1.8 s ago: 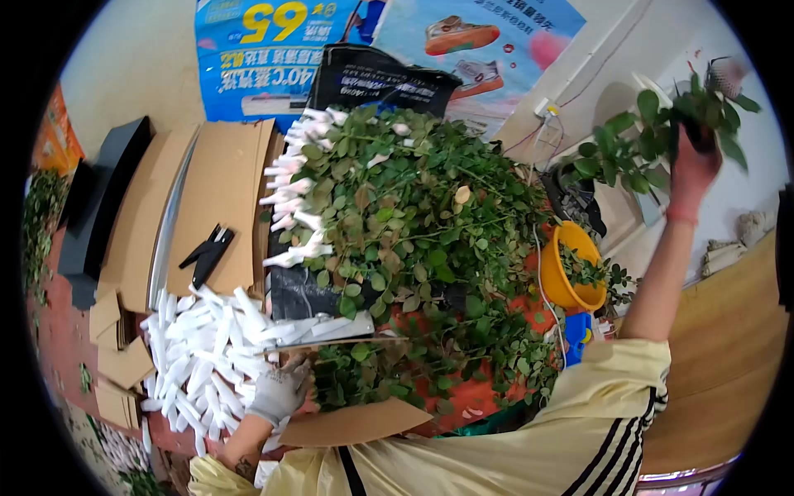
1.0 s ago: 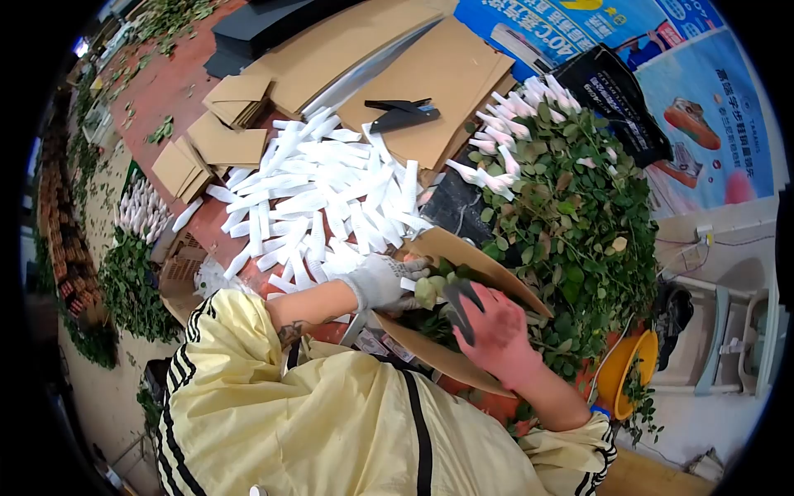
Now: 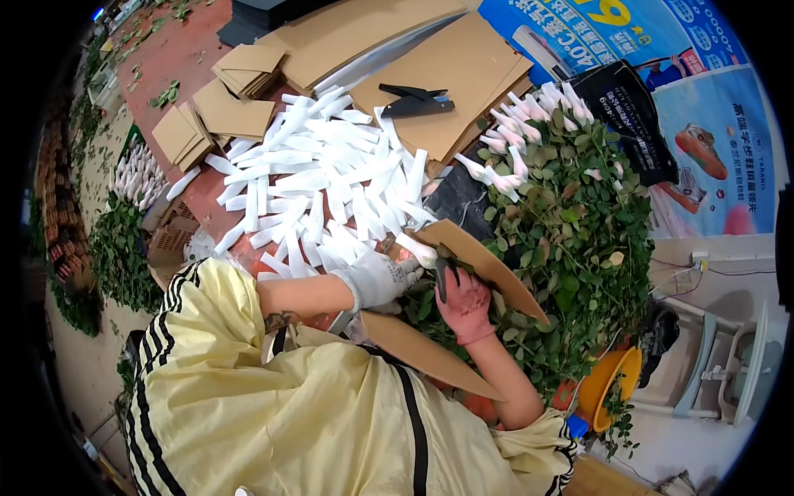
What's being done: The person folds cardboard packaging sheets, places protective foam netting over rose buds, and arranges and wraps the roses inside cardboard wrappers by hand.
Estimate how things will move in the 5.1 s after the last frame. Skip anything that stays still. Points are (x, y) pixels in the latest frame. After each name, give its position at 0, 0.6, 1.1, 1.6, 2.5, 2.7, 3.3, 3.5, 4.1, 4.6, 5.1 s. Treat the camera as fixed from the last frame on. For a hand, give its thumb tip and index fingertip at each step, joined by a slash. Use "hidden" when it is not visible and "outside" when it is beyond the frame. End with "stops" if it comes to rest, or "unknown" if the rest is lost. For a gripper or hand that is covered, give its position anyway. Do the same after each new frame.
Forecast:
pink rose with leafy stem: (444, 267) (436, 263) (438, 263) (429, 262) (441, 263) (441, 263) (432, 261) (422, 253) stops
black stapler: (416, 103) (416, 103) (416, 103) (416, 103) (416, 103) (416, 103) (416, 103) (416, 103) (416, 103) (346, 164) (316, 164)
left hand: (394, 312)/(416, 270) (390, 313)/(412, 277) (401, 237)/(406, 230) (383, 239)/(390, 234) (333, 234)/(349, 222) (359, 243)/(365, 237) (381, 259)/(406, 265) (337, 192)/(357, 179) (397, 93)/(409, 58) (325, 158)/(362, 139) (442, 155)/(438, 129)
right hand: (438, 287)/(446, 268) (431, 279)/(436, 261) (434, 276)/(444, 251) (434, 274)/(441, 254) (441, 283)/(444, 269) (442, 283)/(448, 270) (437, 298)/(441, 273) (440, 305)/(445, 278) (440, 314)/(447, 290) (446, 315)/(449, 291) (447, 319)/(445, 295)

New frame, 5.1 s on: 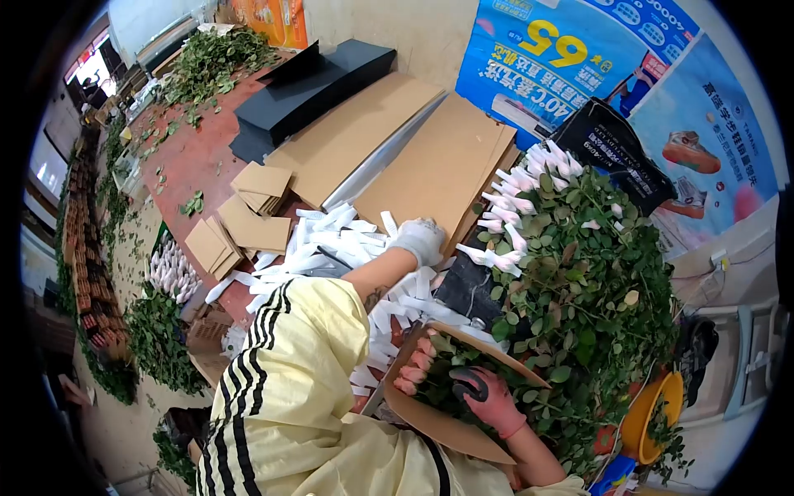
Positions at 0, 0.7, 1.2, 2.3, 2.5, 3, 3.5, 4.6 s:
large corrugated cardboard sheet: (438, 171) (515, 257) (585, 302) (518, 295) (569, 326) (499, 315) (528, 289) (526, 283)
small cardboard rectangle: (256, 228) (256, 228) (256, 228) (256, 228) (256, 228) (256, 228) (261, 223) (428, 373)
left hand: (441, 250)/(434, 226) (498, 418)/(523, 406) (433, 367)/(455, 310) (401, 384)/(381, 368) (448, 377)/(445, 303) (414, 272)/(413, 238) (267, 253)/(278, 206) (392, 346)/(374, 330)
right hand: (462, 394)/(457, 375) (569, 335)/(578, 302) (537, 406)/(564, 384) (425, 398)/(420, 372) (417, 393)/(412, 368) (426, 401)/(420, 378) (425, 399)/(422, 376) (432, 382)/(432, 352)

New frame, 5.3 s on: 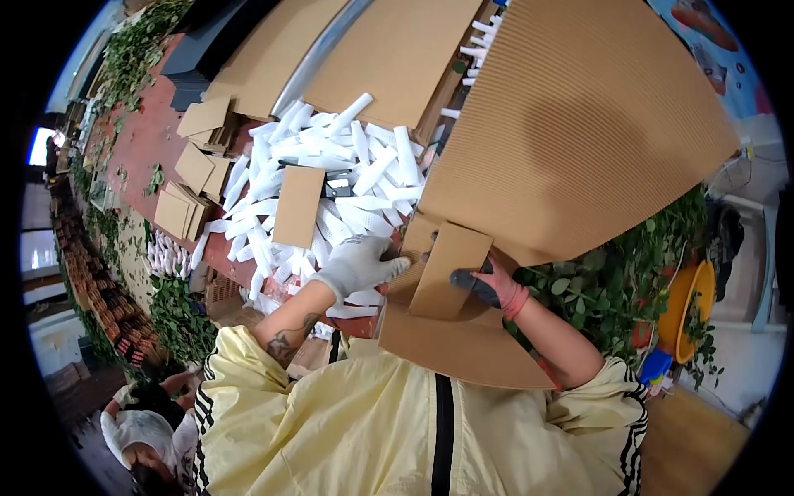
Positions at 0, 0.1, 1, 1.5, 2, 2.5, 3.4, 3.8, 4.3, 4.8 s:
large corrugated cardboard sheet: (558, 149) (560, 160) (594, 198) (573, 242) (541, 232) (555, 191) (497, 191) (503, 185) (476, 179) (550, 213)
folded cardboard wrapper: (459, 356) (459, 356) (459, 356) (459, 356) (459, 356) (459, 356) (429, 323) (453, 334) (453, 334) (464, 339)
small cardboard rectangle: (449, 270) (449, 273) (447, 272) (440, 268) (441, 267) (437, 299) (452, 278) (415, 227) (386, 260) (436, 272)
left hand: (405, 262)/(386, 261) (409, 263)/(392, 267) (409, 262)/(395, 260) (410, 263)/(395, 259) (418, 276)/(404, 256) (426, 293)/(443, 259) (435, 287)/(444, 274) (439, 287)/(443, 269) (310, 309)/(316, 302) (326, 316)/(338, 292)
right hand: (455, 272)/(456, 245) (461, 281)/(461, 253) (469, 264)/(482, 258) (460, 262)/(466, 263) (456, 260)/(475, 254) (459, 277)/(463, 240) (470, 349)/(474, 338) (447, 308)/(452, 268) (415, 286)/(405, 260) (464, 315)/(465, 265)

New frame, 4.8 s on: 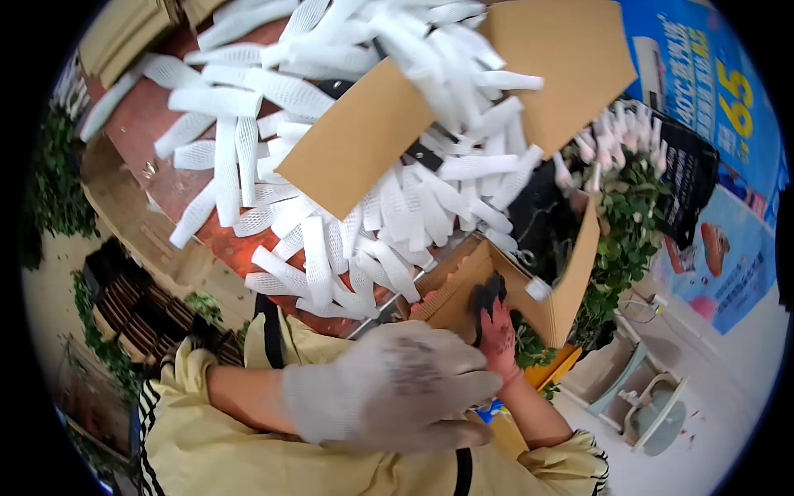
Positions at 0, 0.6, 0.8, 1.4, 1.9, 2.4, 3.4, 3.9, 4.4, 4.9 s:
large corrugated cardboard sheet: (558, 298) (522, 236) (509, 228) (571, 261) (519, 238) (524, 244) (547, 380) stops
folded cardboard wrapper: (463, 381) (477, 391) (469, 383) (480, 386) (481, 382) (481, 382) hidden hidden hidden hidden
small cardboard rectangle: (457, 304) (471, 314) (471, 314) (471, 314) (471, 314) (471, 314) hidden hidden hidden hidden
bunch of roses in foam nets: hidden hidden hidden hidden hidden hidden (641, 249) (561, 229) (625, 263) (617, 272)
left hand: (471, 425)/(487, 392) (463, 406)/(455, 398) (458, 399)/(450, 390) (493, 393)/(491, 372) (576, 319)/(544, 282) (566, 316)/(551, 288) (626, 425)/(607, 422) (592, 213)/(591, 192) (572, 213)/(571, 198) (637, 237)/(611, 240)
right hand: (449, 345)/(476, 303) (451, 345)/(472, 301) (446, 344)/(468, 300) (580, 352)/(597, 323) (660, 219)/(662, 210) (579, 243)/(587, 239) (635, 257)/(646, 253) (550, 237)/(556, 221) (627, 274)/(630, 271) (612, 276)/(633, 262)

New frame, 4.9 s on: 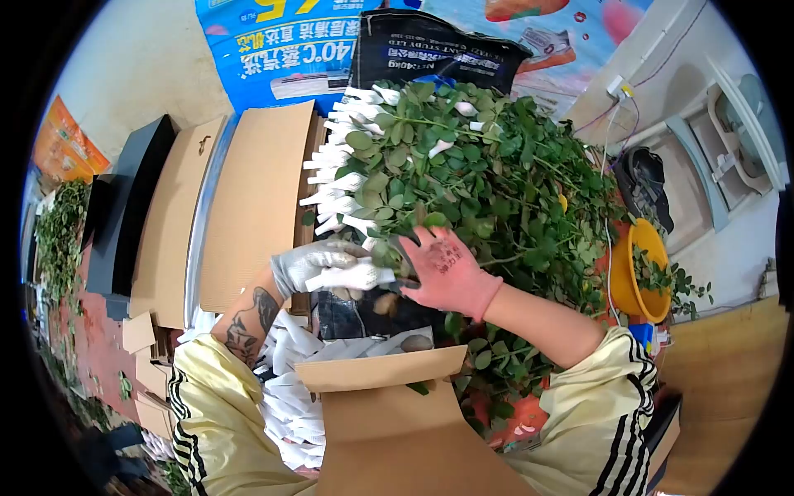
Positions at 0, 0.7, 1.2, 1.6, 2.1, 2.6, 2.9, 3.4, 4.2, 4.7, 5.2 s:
bunch of roses in foam nets: (403, 267) (664, 112) (412, 250) (487, 223) (714, 158) (411, 220) (427, 217) (500, 210) (756, 129) (462, 154) (730, 145)
left hand: (353, 245)/(372, 261) (338, 192)/(332, 186) (315, 161)/(313, 143) (352, 227)/(356, 205) (349, 220)/(338, 218) (359, 250)/(368, 246) (365, 202)/(367, 203) (375, 164)/(376, 135) (357, 171)/(366, 164) (373, 154)/(404, 136) (303, 493)/(341, 458)
right hand: (410, 272)/(404, 236) (673, 91)/(690, 75) (409, 252)/(404, 234) (493, 229)/(477, 202) (739, 136)/(743, 126) (429, 251)/(401, 231) (431, 248)/(411, 216) (509, 237)/(515, 199) unknown

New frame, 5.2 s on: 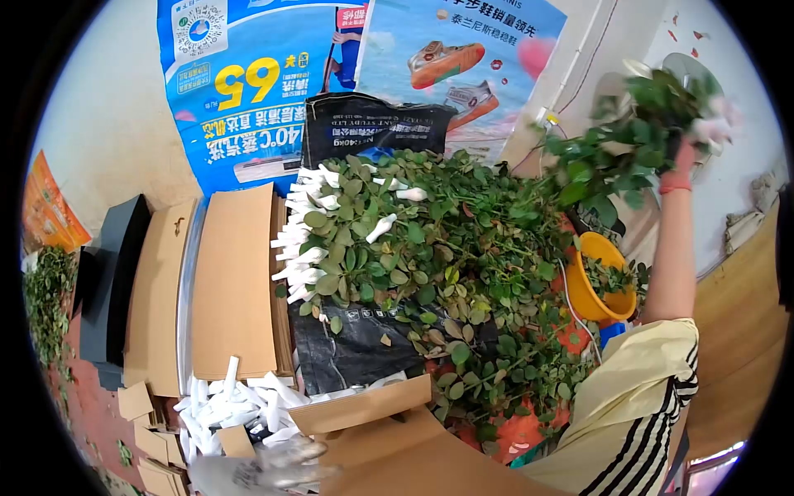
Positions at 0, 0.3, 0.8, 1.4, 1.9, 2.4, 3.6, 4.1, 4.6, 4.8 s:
large corrugated cardboard sheet: (397, 459) (392, 468) outside stops
bunch of roses in foam nets: (645, 136) (715, 135) (557, 316) (516, 433) (511, 415) (528, 372) (525, 341) (644, 168) (512, 416) (425, 441)
left hand: outside/(336, 472) (319, 473)/(312, 449) (466, 490)/(415, 439) outside (528, 492)/(556, 462) (572, 465)/(571, 379) (553, 444)/(570, 359) outside/(418, 480) outside outside
right hand: (657, 128)/(652, 131) (693, 148)/(690, 148) (583, 316)/(583, 276) (464, 416)/(462, 387) (466, 419)/(464, 354) (460, 386)/(470, 308) (444, 344)/(459, 300) (701, 143)/(688, 128) (531, 421)/(508, 413) (438, 453)/(416, 431)

